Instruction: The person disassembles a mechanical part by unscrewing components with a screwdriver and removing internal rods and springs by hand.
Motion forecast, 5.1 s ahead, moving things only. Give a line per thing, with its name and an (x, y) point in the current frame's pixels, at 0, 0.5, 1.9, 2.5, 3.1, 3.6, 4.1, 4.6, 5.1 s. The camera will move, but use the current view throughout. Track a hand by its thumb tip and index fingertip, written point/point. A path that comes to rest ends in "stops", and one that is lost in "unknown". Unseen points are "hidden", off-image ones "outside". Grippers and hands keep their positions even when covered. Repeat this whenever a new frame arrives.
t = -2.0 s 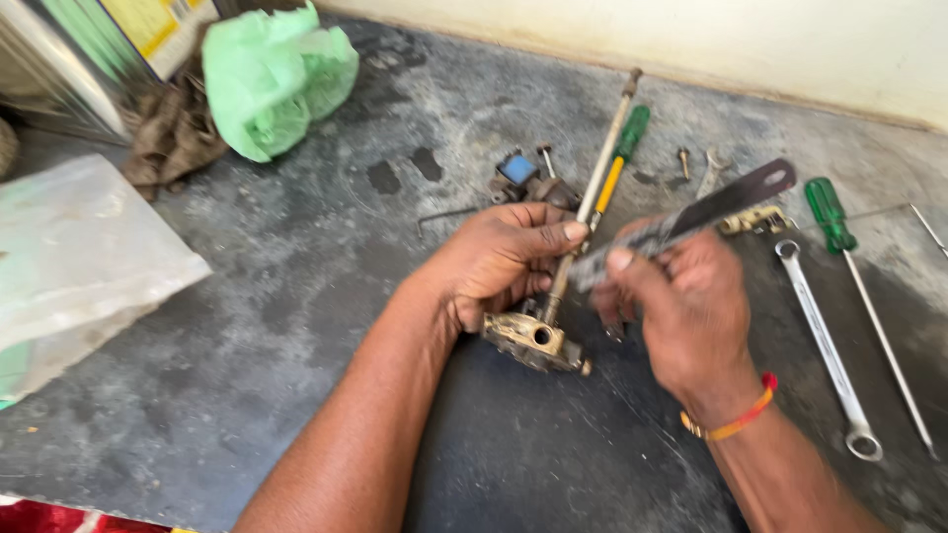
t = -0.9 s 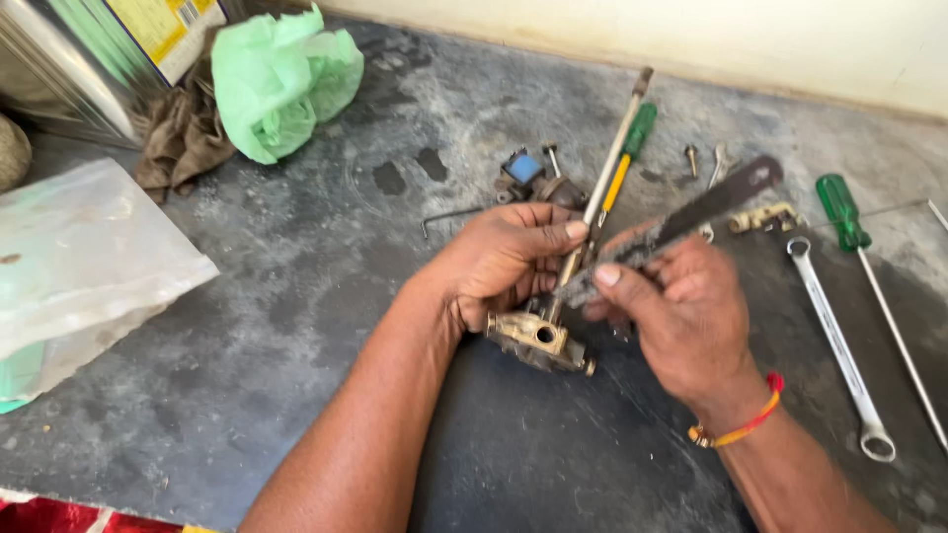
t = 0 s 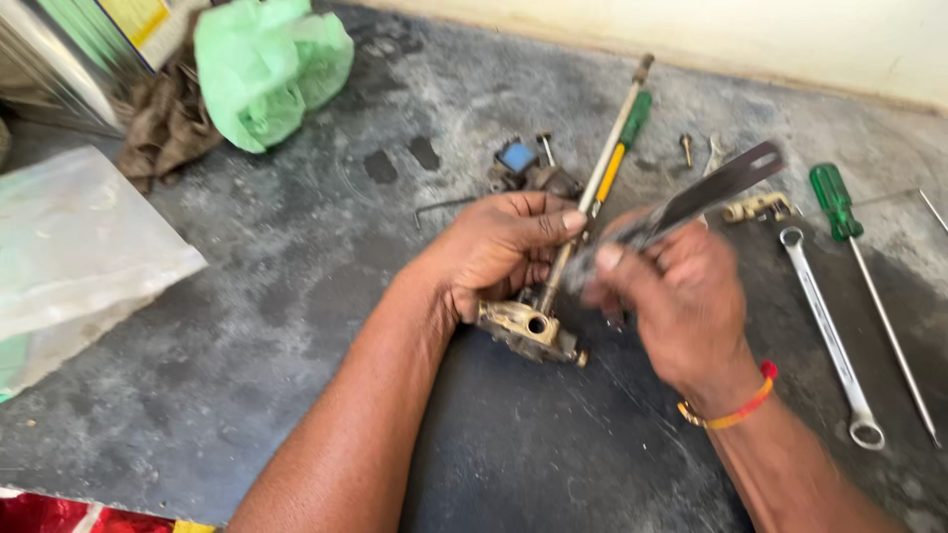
dark flat hacksaw blade: (675, 212) (678, 217) (687, 204) (676, 212) (671, 210) (671, 210) (678, 371) (650, 379) (645, 394)
right hand: (603, 254)/(599, 253) (600, 257)/(597, 254) (614, 234)/(614, 231) (603, 247)/(603, 244) (604, 246)/(602, 243) (603, 248)/(603, 242) (585, 321)/(597, 308) (578, 305)/(573, 295) (575, 303)/(568, 291)

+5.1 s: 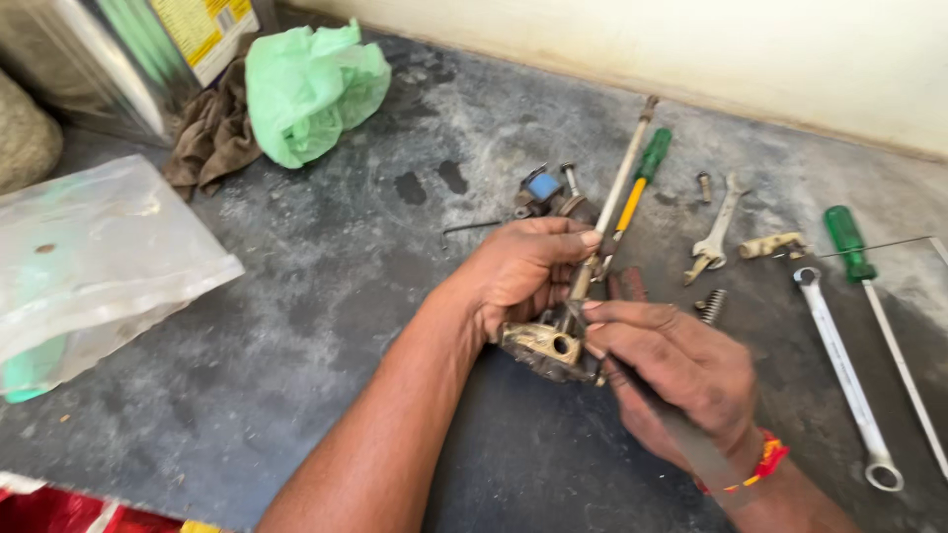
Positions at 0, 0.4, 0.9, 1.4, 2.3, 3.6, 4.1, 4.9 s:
dark flat hacksaw blade: (667, 415) (678, 355) (677, 355) (666, 355) (656, 399) (677, 352) (671, 390) (688, 354)
right hand: (598, 323)/(593, 311) (612, 299)/(612, 291) (622, 305)/(624, 293) (608, 316)/(610, 306) (595, 307)/(591, 296) (618, 299)/(616, 286) (593, 337)/(599, 324) (612, 304)/(617, 293)

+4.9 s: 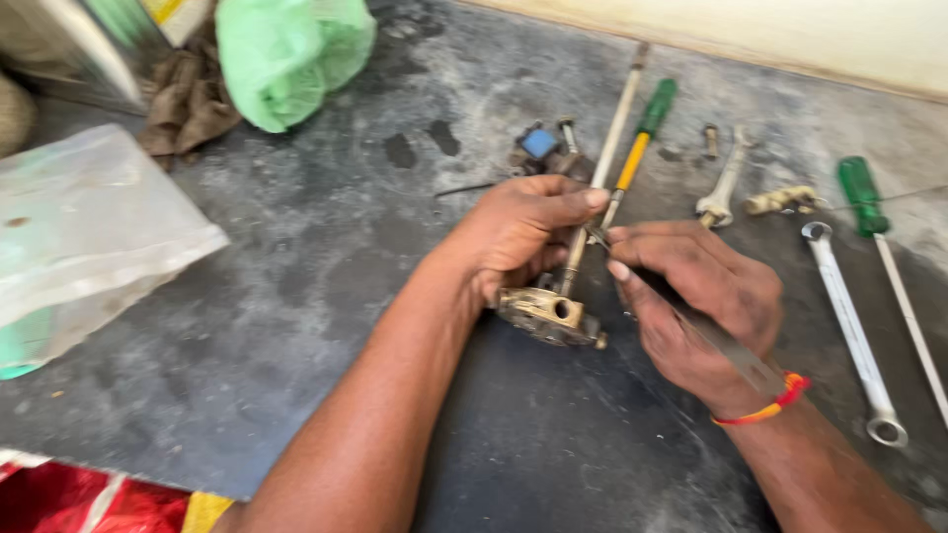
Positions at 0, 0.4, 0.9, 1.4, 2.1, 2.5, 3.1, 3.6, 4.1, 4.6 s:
dark flat hacksaw blade: (689, 315) (706, 324) (670, 361) (702, 311) (677, 354) (678, 349) (660, 366) (660, 369) (713, 328) (692, 350)
left hand: (602, 203)/(601, 210) (589, 179)/(592, 200) (583, 188)/(590, 198) (588, 196)/(594, 204) (590, 190)/(593, 202) (589, 193)/(592, 202) (595, 189)/(598, 194) (596, 182)/(593, 190) (594, 188)/(594, 194) (590, 188)/(591, 194)
right hand: (610, 266)/(615, 254) (622, 260)/(631, 248) (603, 306)/(607, 292) (612, 260)/(614, 254) (623, 273)/(601, 270) (617, 285)/(611, 273) (599, 278)/(593, 271) (597, 276)/(596, 268) (626, 283)/(637, 270) (607, 297)/(614, 284)

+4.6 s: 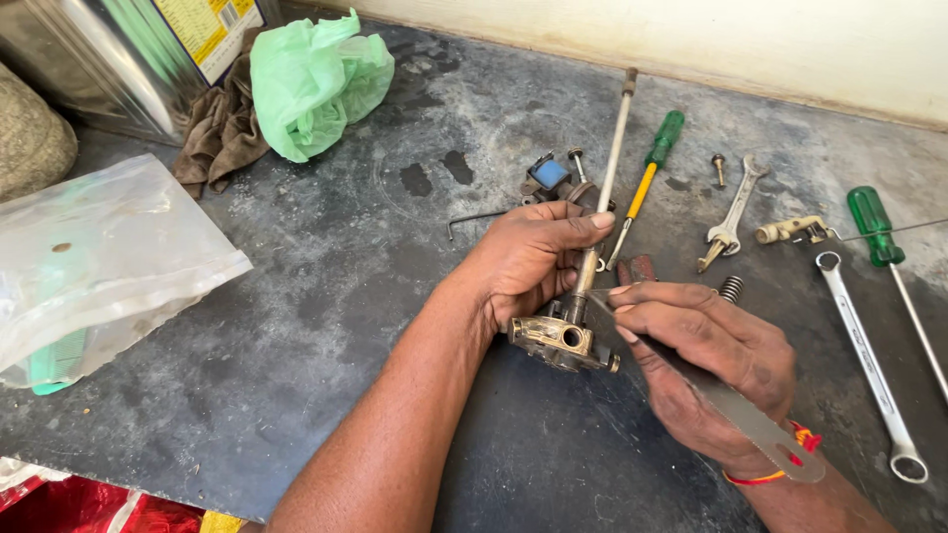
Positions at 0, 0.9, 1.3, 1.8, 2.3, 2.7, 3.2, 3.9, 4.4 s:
dark flat hacksaw blade: (702, 382) (676, 402) (759, 315) (706, 333) (716, 329) (713, 316) (828, 214) (732, 188) (734, 221)
left hand: (600, 219)/(601, 224) (609, 225)/(608, 228) (597, 211)/(598, 224) (599, 210)/(598, 227) (596, 211)/(597, 225) (598, 212)/(602, 226) (594, 208)/(598, 215) (593, 207)/(597, 221) (594, 200)/(601, 218)
right hand: (618, 327)/(625, 314) (605, 301)/(607, 295) (670, 269)/(679, 260) (625, 283)/(635, 272) (637, 268)/(651, 257) (647, 264)/(652, 254) (724, 223)/(735, 212) (656, 219)/(672, 208) (640, 232)/(653, 216)

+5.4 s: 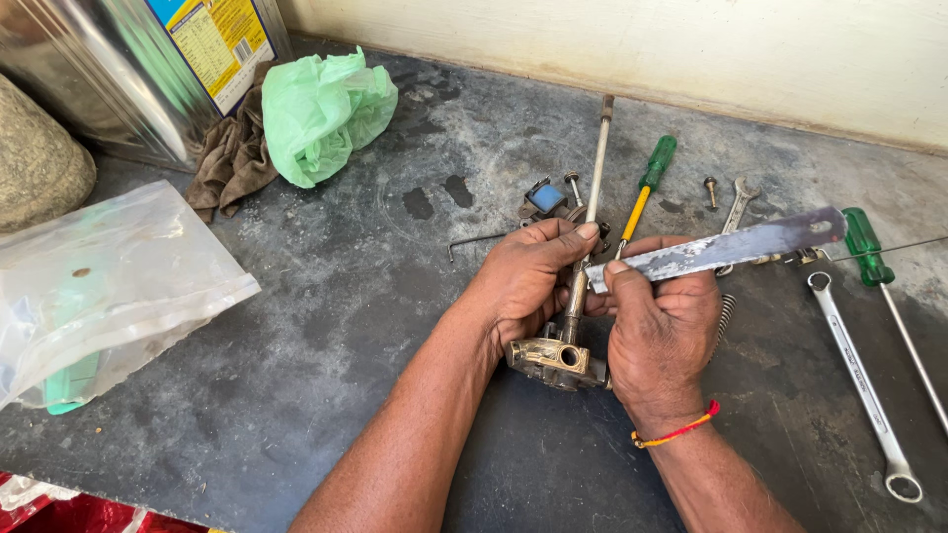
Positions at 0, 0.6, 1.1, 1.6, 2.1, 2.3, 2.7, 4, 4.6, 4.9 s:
dark flat hacksaw blade: (715, 252) (719, 248) (720, 247) (718, 250) (719, 248) (715, 249) (710, 251) (729, 243) (729, 237) (717, 237)

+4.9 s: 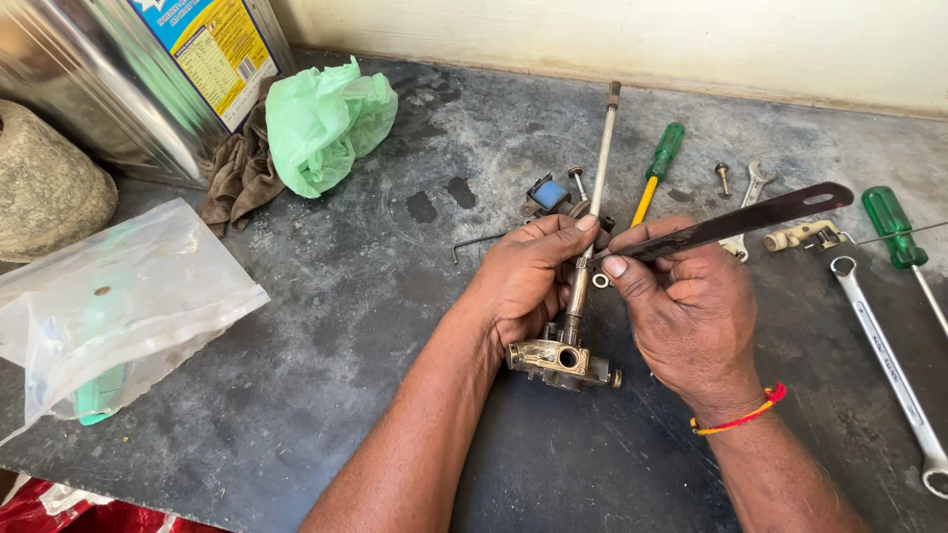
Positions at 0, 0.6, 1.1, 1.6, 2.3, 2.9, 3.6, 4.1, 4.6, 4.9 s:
dark flat hacksaw blade: (723, 227) (734, 225) (720, 223) (714, 216) (721, 212) (715, 215) (721, 219) (723, 211) (718, 221) (739, 210)
long metal rod: (594, 212) (598, 212) (595, 213) (594, 215) (594, 214) (590, 217) (590, 219) (588, 211) (533, 170) (528, 191)
left hand: (588, 219)/(587, 237) (590, 219)/(588, 238) (589, 219)/(590, 237) (589, 219)/(587, 239) (585, 223)/(590, 237) (587, 219)/(595, 232) (582, 219)/(593, 237) (583, 217)/(594, 234) (564, 198)/(569, 207) (581, 240)/(573, 228)
right hand: (610, 259)/(621, 249) (614, 257)/(624, 243) (609, 260)/(619, 249) (614, 254)/(624, 243) (617, 252)/(627, 241) (616, 255)/(626, 243) (610, 261)/(621, 241) (616, 253)/(627, 244) (617, 251)/(627, 237) (627, 241)/(640, 228)

